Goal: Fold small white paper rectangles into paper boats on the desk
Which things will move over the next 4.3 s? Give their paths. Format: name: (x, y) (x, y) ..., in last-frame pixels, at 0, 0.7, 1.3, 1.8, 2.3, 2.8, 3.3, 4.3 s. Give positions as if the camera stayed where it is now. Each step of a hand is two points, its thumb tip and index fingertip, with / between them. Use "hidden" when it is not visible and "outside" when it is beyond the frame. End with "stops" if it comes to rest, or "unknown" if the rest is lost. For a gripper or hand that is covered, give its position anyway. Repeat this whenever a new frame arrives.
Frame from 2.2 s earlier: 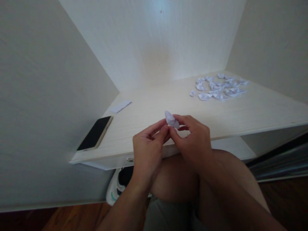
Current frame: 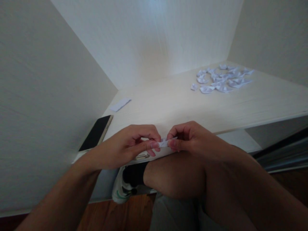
white paper boat: (163, 143) (167, 133) (166, 139) (164, 133) (161, 141) (162, 135) (165, 137) (164, 139)
left hand: (159, 145)/(162, 151) (165, 138)/(165, 141) (162, 142)/(161, 146) (157, 140)/(161, 142) (155, 145)/(159, 149) (148, 143)/(157, 141) (148, 144)/(157, 142) (153, 142)/(159, 144)
right hand: (167, 146)/(169, 148) (168, 135)/(168, 137) (170, 141)/(167, 145) (169, 136)/(168, 137) (173, 141)/(167, 148) (163, 142)/(163, 136) (161, 146)/(162, 138) (164, 149)/(160, 140)

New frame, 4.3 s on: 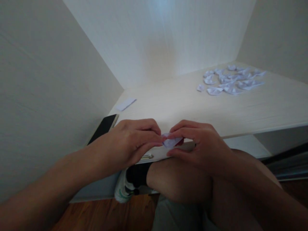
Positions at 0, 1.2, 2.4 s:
white paper boat: (170, 141) (171, 133) (178, 127)
left hand: (159, 143)/(165, 146) (165, 136)/(169, 137) (169, 124)/(170, 127)
right hand: (170, 151)/(166, 141) (172, 139)/(174, 134) (180, 123)/(177, 124)

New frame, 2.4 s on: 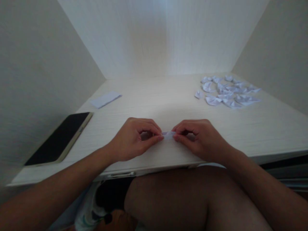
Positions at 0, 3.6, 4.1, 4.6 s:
white paper boat: (168, 135) (213, 107) stops
white paper rectangle: (106, 99) (108, 98) (106, 97) (126, 134)
left hand: (163, 138)/(164, 141) (108, 101)/(106, 98) (108, 96)/(105, 91) (143, 141)/(144, 127)

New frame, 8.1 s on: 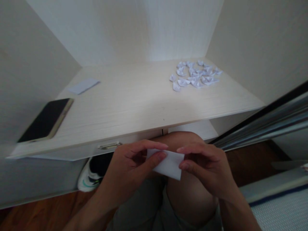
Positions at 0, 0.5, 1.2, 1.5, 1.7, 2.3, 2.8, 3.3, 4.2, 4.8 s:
white paper rectangle: (167, 163) (167, 165) (166, 165) (165, 167) (163, 166) (158, 163) (151, 133) (146, 95) (133, 85) (133, 84)
left hand: (166, 155)/(167, 150) (168, 156)/(170, 151) (162, 157)/(161, 150) (160, 157)/(159, 152) (158, 157)/(158, 153) (153, 157)/(155, 154) (152, 125)/(154, 113) (147, 92)/(147, 84) (128, 78)/(125, 66) (131, 79)/(129, 69)
right hand: (177, 165)/(177, 154) (181, 160)/(179, 154) (179, 158)/(176, 154) (177, 158)/(174, 155) (176, 157)/(173, 154) (168, 156)/(164, 154) (160, 128)/(158, 134) (148, 93)/(155, 100) (136, 83)/(141, 87) (137, 83)/(142, 87)

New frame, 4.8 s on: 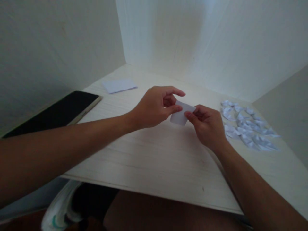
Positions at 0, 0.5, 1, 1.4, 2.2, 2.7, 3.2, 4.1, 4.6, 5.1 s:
white paper rectangle: (181, 113) (184, 111) (182, 110) (182, 112) (183, 113) (186, 113) (186, 109) (186, 104) (176, 112) (173, 113)
left hand: (184, 109)/(186, 96) (183, 111)/(187, 97) (180, 112)/(184, 97) (179, 114)/(183, 98) (177, 118)/(183, 107) (177, 120)/(183, 109) (182, 123)/(185, 109) (178, 108)/(178, 107) (180, 107)/(180, 102) (182, 106)/(178, 99)
right hand: (186, 113)/(189, 120) (188, 112)/(192, 120) (187, 112)/(190, 118) (186, 112)/(188, 119) (186, 113)/(190, 119) (188, 112)/(191, 118) (189, 110)/(192, 116) (188, 110)/(190, 112) (183, 116)/(192, 115) (179, 124)/(175, 120)

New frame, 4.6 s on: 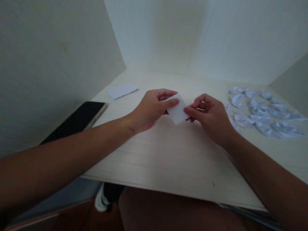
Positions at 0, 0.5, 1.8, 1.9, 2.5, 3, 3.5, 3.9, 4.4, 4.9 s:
white paper rectangle: (177, 108) (174, 109) (177, 104) (176, 105) (178, 106) (181, 104) stops
left hand: (180, 102)/(180, 97) (181, 101)/(177, 95) (178, 98)/(180, 96) (177, 98)/(178, 97) (178, 98)/(179, 100) (185, 105)/(182, 99) (186, 104)/(184, 98) stops
right hand: (184, 111)/(194, 109) (181, 120)/(177, 116) (180, 108)/(180, 105) (180, 111)/(181, 109) (183, 109)/(186, 113) (184, 105)/(186, 110) (186, 103)/(187, 109) (187, 102)/(189, 108) (189, 99)/(192, 106) (189, 98)/(191, 106)

